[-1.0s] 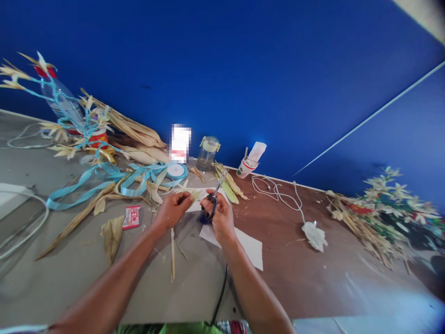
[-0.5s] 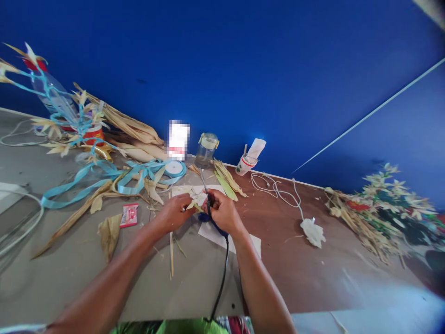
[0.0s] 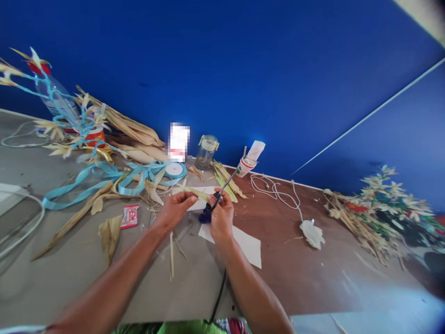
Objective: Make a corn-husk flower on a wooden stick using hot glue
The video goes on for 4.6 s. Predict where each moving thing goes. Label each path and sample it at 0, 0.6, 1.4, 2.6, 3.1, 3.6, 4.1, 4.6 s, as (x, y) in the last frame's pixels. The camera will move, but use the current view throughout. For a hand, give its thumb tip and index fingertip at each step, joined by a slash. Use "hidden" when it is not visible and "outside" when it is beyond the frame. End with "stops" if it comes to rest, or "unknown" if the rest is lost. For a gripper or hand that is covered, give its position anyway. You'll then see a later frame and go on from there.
black-handled scissors: (220, 193) (209, 203) (200, 219) (198, 217) stops
small pale corn-husk piece: (198, 194) (184, 192) (183, 191) stops
left hand: (198, 196)/(198, 198) (186, 190)/(184, 198) (185, 190)/(181, 198) (185, 191)/(182, 199) (183, 190)/(182, 198) stops
right hand: (210, 195)/(216, 190) (200, 213)/(203, 202) (191, 230)/(191, 222) (190, 227)/(191, 221) (188, 227)/(188, 221) stops

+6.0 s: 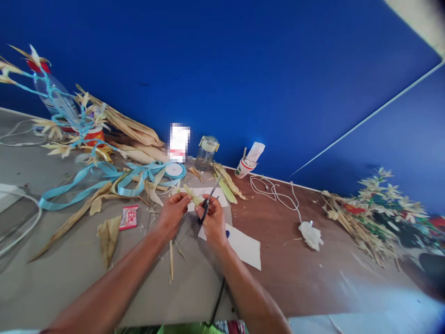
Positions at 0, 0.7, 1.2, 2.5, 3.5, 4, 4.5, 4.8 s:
black-handled scissors: (208, 202) (210, 205) (217, 202) (222, 198) (195, 208) stops
small pale corn-husk piece: (193, 196) (200, 217) (201, 213) (193, 196) (190, 195) stops
left hand: (193, 196)/(192, 198) (200, 214)/(194, 221) (200, 210)/(194, 215) (197, 200)/(192, 204) (193, 196)/(189, 202) (193, 195)/(191, 201) (192, 194)/(190, 201) (192, 195)/(190, 205)
right hand: (196, 207)/(204, 196) (201, 224)/(203, 207) (207, 215)/(211, 200) (213, 206)/(214, 196) (185, 213)/(186, 206) (185, 213)/(187, 206) (186, 216)/(187, 208) (187, 216)/(188, 205)

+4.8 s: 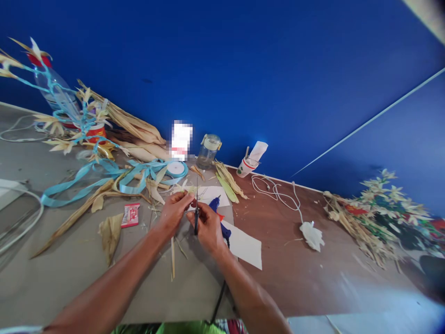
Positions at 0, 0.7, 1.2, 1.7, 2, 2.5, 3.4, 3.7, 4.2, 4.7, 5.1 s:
black-handled scissors: (197, 208) (199, 206) (199, 205) (199, 206) (198, 205) (198, 206) (218, 189) (221, 190) (217, 192) (221, 190) (221, 191)
small pale corn-husk piece: (191, 193) (191, 191) (190, 190) (191, 191) (191, 192) (191, 191) (203, 195) stops
left hand: (195, 194)/(192, 203) (197, 195)/(195, 206) (197, 195)/(197, 203) (197, 195)/(196, 207) (197, 196)/(196, 207) (196, 195)/(197, 205) (204, 199)/(203, 205) (199, 194)/(197, 201) (199, 195)/(197, 198) (201, 198)/(198, 199) (199, 196)/(195, 201)
right hand: (189, 215)/(190, 204) (190, 212)/(189, 203) (192, 210)/(189, 205) (190, 211)/(188, 205) (189, 211)/(187, 203) (191, 210)/(189, 206) (207, 195)/(214, 185) (209, 195)/(216, 187) (206, 198)/(213, 190) (209, 195)/(216, 188) (209, 195)/(216, 188)

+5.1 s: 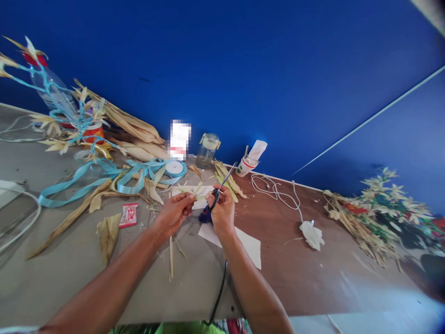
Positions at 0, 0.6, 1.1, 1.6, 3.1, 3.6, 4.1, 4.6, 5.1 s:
black-handled scissors: (219, 190) (219, 193) (196, 212) (191, 211) (201, 184) (190, 192) (198, 189) stops
small pale corn-husk piece: (200, 196) (188, 186) (175, 180) (183, 185) hidden (163, 177) (165, 177) (182, 193) (190, 197)
left hand: (197, 196)/(193, 201) (190, 190)/(187, 195) (177, 182)/(172, 188) (178, 183)/(175, 189) unknown
right hand: (208, 195)/(215, 187) (208, 196)/(211, 191) (190, 220)/(190, 209) (191, 221)/(188, 218) (198, 195)/(204, 183) (195, 198)/(188, 188) (177, 196)/(178, 192) (184, 194)/(188, 197) (190, 201)/(192, 200)

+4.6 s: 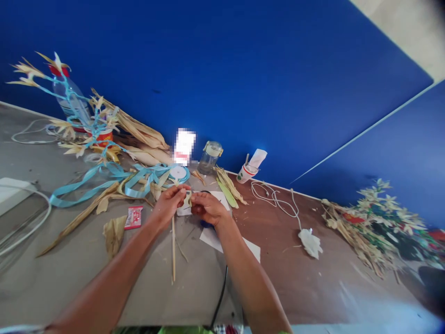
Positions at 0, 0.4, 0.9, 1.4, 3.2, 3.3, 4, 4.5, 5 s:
black-handled scissors: (201, 194) (201, 194) (201, 194) (201, 194) (201, 190) (205, 192) (195, 209) (186, 215) (187, 214)
small pale corn-husk piece: (187, 197) (195, 201) (189, 199) (191, 199) (173, 188) (175, 188) (179, 192) (182, 194) (183, 194)
left hand: (188, 190)/(190, 189) (196, 199)/(195, 199) (189, 191)/(186, 193) (194, 193)/(191, 198) (181, 186)/(176, 190) (182, 186)/(176, 191) (183, 186)/(177, 192) stops
right hand: (189, 198)/(192, 201) (195, 204)/(197, 204) (191, 199)/(192, 203) (193, 199)/(192, 203) (204, 197)/(202, 194) (205, 196)/(202, 192) (190, 215)/(189, 205) (183, 223)/(182, 213) (183, 222)/(183, 212)

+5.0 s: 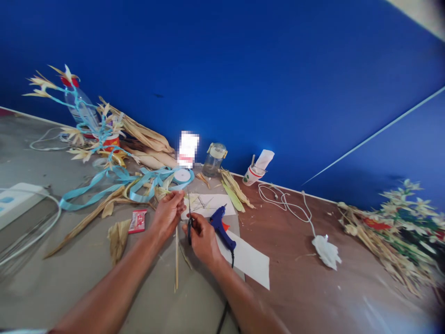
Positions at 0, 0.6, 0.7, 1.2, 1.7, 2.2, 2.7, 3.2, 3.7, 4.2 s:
right hand: (186, 226)/(186, 216) (188, 224)/(189, 214) (188, 224)/(188, 214) (187, 225)/(187, 218) (187, 224)/(187, 218) (189, 224)/(189, 219) (189, 223)/(189, 219) (186, 224)/(186, 219) (189, 223)/(186, 217) (194, 220)/(192, 216)

